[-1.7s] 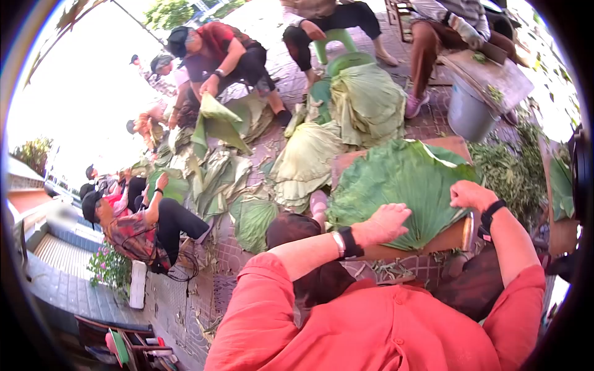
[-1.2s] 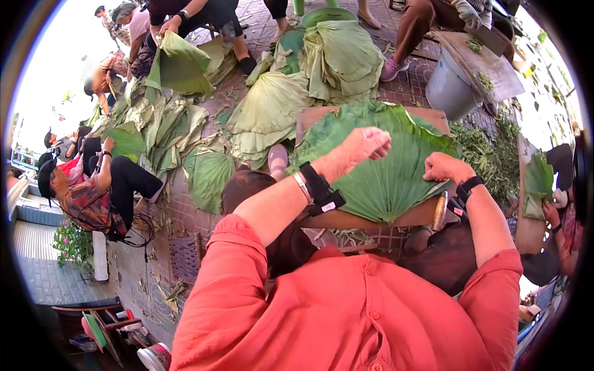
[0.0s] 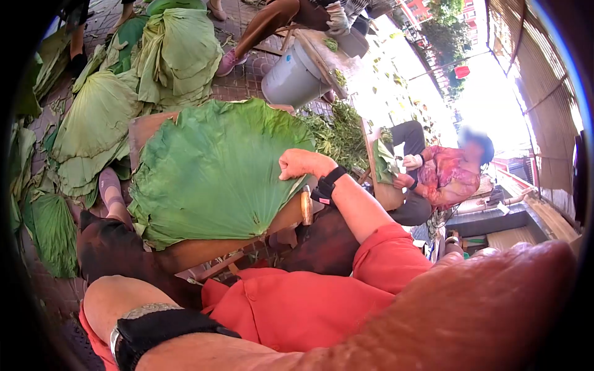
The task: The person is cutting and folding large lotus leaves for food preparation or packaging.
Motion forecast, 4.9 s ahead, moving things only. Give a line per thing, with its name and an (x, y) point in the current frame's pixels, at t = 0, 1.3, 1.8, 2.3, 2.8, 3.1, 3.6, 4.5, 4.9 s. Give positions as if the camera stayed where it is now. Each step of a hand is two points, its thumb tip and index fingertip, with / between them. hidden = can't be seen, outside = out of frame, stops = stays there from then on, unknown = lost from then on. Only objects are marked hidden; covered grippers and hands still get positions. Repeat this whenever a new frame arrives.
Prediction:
left hand: (484, 348)/(469, 297) (437, 339)/(443, 313) (467, 333)/(484, 295) unknown

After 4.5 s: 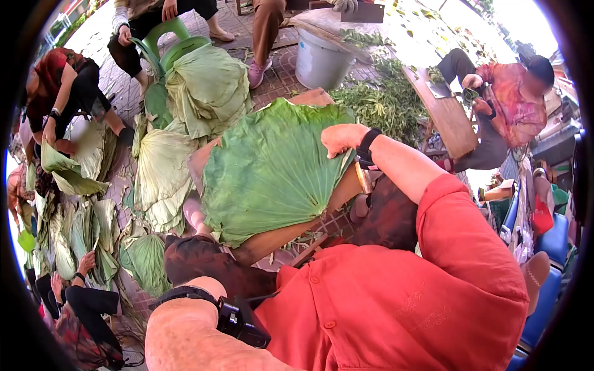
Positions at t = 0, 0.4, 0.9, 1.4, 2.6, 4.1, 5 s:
stack of large green lotus leaves: (274, 169) (274, 169) (274, 169) (284, 168) (286, 159) (295, 161) (295, 157)
left hand: outside outside (263, 150)/(257, 135) (267, 173)/(258, 132) unknown
right hand: (332, 159)/(338, 152) (333, 158)/(338, 152) (332, 157)/(339, 150) (283, 163)/(271, 139) (355, 133)/(362, 132) (366, 138)/(370, 143) (359, 124)/(359, 127)

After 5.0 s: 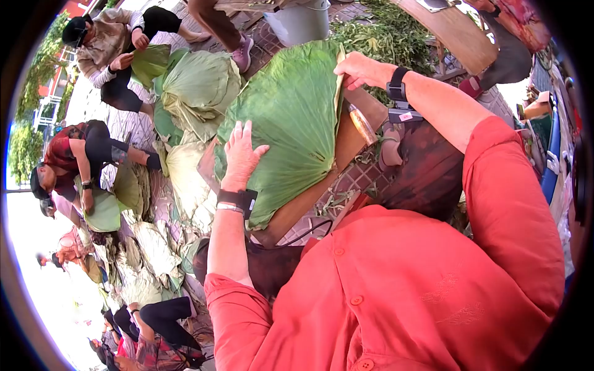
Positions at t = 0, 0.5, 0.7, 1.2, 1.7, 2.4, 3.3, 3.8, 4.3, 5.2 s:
stack of large green lotus leaves: (283, 130) (275, 121) (266, 145) (251, 157) (242, 180) (254, 172) (259, 165) (267, 164) stops
left hand: (267, 149)/(249, 121) (306, 165)/(301, 134) (306, 165)/(299, 135) (211, 168)/(235, 153) (243, 195)/(239, 183) (245, 204)/(241, 195) (285, 187)/(265, 167) (287, 187)/(275, 163) (312, 170)/(303, 145) (327, 172)/(317, 142)
right hand: (336, 72)/(338, 75) (302, 65)/(306, 63) (274, 111)/(276, 103) (275, 173)/(270, 168) (254, 176)/(242, 161) (286, 164)/(270, 145) (278, 146)/(271, 134) (332, 156)/(320, 135) (334, 160)/(320, 147) (343, 164)/(346, 158)

